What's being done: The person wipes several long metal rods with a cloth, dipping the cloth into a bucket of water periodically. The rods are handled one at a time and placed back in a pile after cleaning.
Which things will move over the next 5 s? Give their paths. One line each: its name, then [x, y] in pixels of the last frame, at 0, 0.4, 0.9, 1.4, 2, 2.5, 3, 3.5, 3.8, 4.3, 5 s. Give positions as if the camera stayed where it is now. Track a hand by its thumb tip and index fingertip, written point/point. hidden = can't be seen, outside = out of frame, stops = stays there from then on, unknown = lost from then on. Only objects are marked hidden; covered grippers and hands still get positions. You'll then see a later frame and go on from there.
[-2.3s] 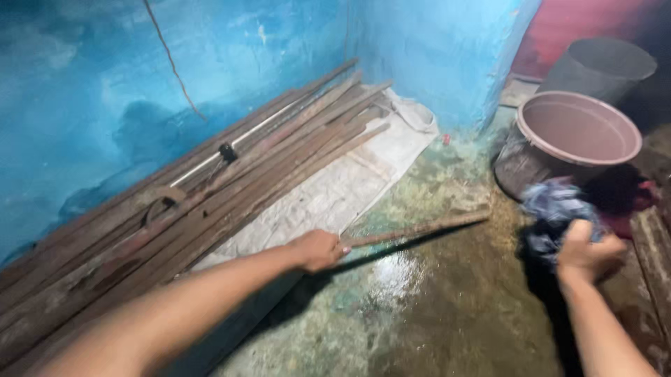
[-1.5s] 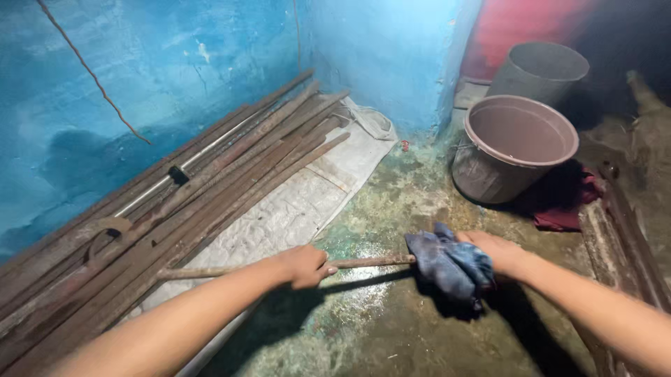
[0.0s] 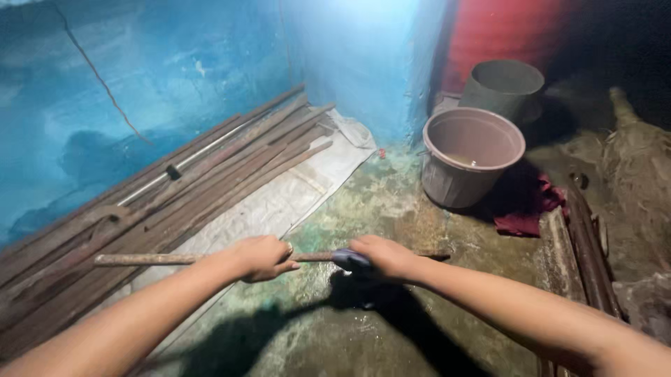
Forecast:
rusty metal rod: [273, 258] [285, 238] [306, 191] [326, 245] [330, 240] [313, 232] [290, 270] [280, 234] [240, 226] [221, 234] [276, 229]
blue patterned cloth: [354, 267] [402, 260] [432, 298] [365, 319] [409, 342] [411, 324] [392, 200] [293, 234] [311, 231] [249, 231] [401, 238]
left hand: [297, 265]/[278, 262] [315, 254]/[296, 247] [328, 204]/[331, 181] [334, 250]/[344, 265] [350, 246]/[352, 254] [326, 228]/[329, 231] [294, 230]/[293, 239] [270, 255]/[265, 239] [200, 238]/[186, 223] [195, 230]/[189, 215] [212, 237]/[202, 230]
right hand: [365, 265]/[357, 251] [418, 264]/[404, 235] [359, 246]/[366, 248] [340, 292]/[350, 299] [368, 327]/[364, 279] [437, 302]/[445, 289] [398, 199]/[396, 188] [306, 247]/[294, 215] [310, 246]/[306, 222] [205, 247]/[207, 212] [412, 248]/[402, 228]

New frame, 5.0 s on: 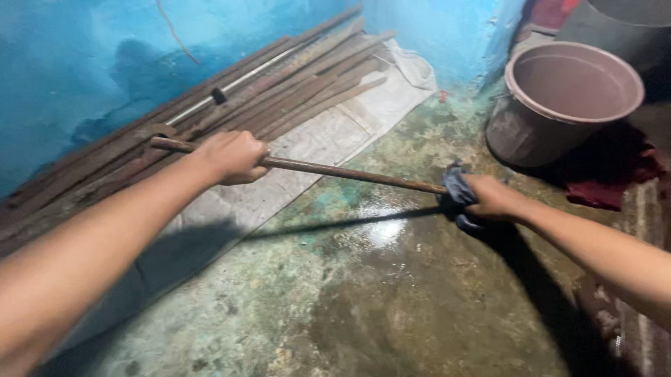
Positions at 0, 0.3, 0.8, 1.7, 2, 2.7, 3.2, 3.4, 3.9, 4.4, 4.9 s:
rusty metal rod: [325, 171] [329, 163] [374, 133] outside outside outside outside outside outside outside outside
blue patterned cloth: [458, 196] [449, 183] [495, 233] [635, 323] [628, 321] [643, 304] [647, 336] [606, 333] [562, 232] [569, 228] [562, 203]
red cloth: [613, 173] [613, 173] [613, 173] [613, 173] [613, 173] [613, 173] [613, 173] [613, 173] [613, 173] [613, 173] [639, 166]
left hand: [261, 171]/[251, 163] [265, 164]/[256, 156] [300, 113]/[289, 108] outside outside/[625, 255] outside/[607, 268] [662, 328]/[621, 292] [587, 321]/[565, 298] [553, 230]/[530, 215] [558, 229]/[541, 208] [560, 199]/[539, 166]
right hand: [469, 208]/[461, 186] [414, 195]/[407, 171] [490, 226]/[484, 214] [665, 231]/[648, 239] [647, 217]/[630, 228] [600, 220]/[597, 237] [629, 214]/[625, 220] outside/[664, 204] outside [642, 224]/[653, 204] [565, 181]/[591, 175]

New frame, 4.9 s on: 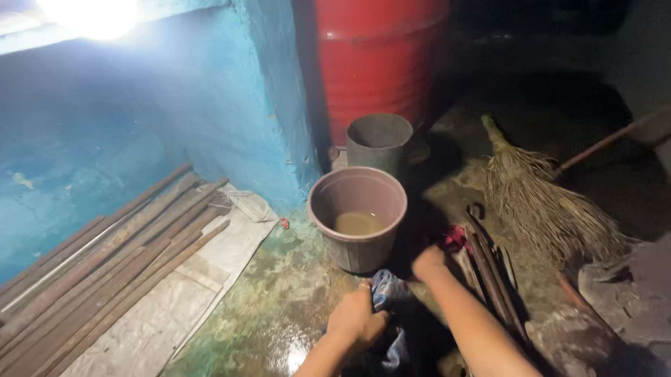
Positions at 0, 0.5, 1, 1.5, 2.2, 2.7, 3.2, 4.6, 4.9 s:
rusty metal rod: [468, 332] [460, 308] stops
blue patterned cloth: [390, 314] [393, 299] [384, 288] [380, 296] [345, 338] [451, 344] [504, 282] [401, 317] [321, 361]
red cloth: [446, 241] [495, 172] [504, 115] [306, 256] [406, 189] [459, 311] [619, 135] hidden hidden
left hand: [384, 313]/[363, 280] [384, 295]/[366, 272] [393, 295]/[343, 258] [351, 265]/[351, 246] [377, 334]/[335, 291] [466, 306]/[470, 283] [544, 223]/[511, 200] [418, 286]/[418, 268] [342, 324]/[339, 310]
right hand: [408, 266]/[424, 252] [536, 135]/[526, 127] [560, 21]/[540, 16] [326, 230]/[317, 211] [468, 117]/[441, 113] [466, 286]/[432, 257] [654, 139]/[648, 133] [402, 295]/[386, 249] [364, 317]/[376, 324]

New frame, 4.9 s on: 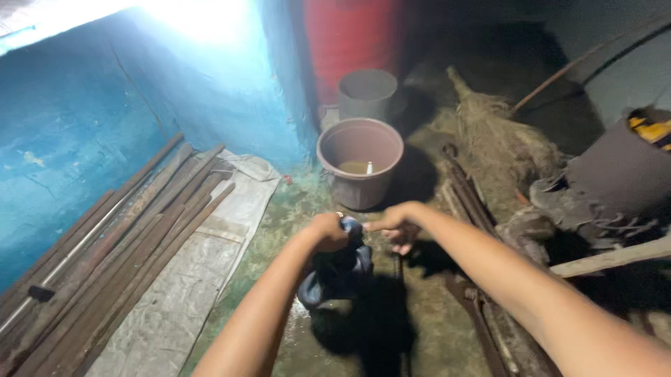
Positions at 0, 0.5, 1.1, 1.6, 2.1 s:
rusty metal rod: [403, 309] [424, 295] [521, 272] [520, 291] [496, 252]
blue patterned cloth: [338, 264] [390, 266] [415, 264] [407, 263] [397, 249]
left hand: [351, 232]/[346, 225] [393, 240]/[389, 233] [420, 240]/[416, 231] [413, 243]/[410, 236] [398, 223]/[395, 220]
right hand: [366, 231]/[376, 237] [399, 251]/[410, 258] [516, 267]/[528, 277] [526, 300]/[536, 280] [420, 269]/[418, 249]

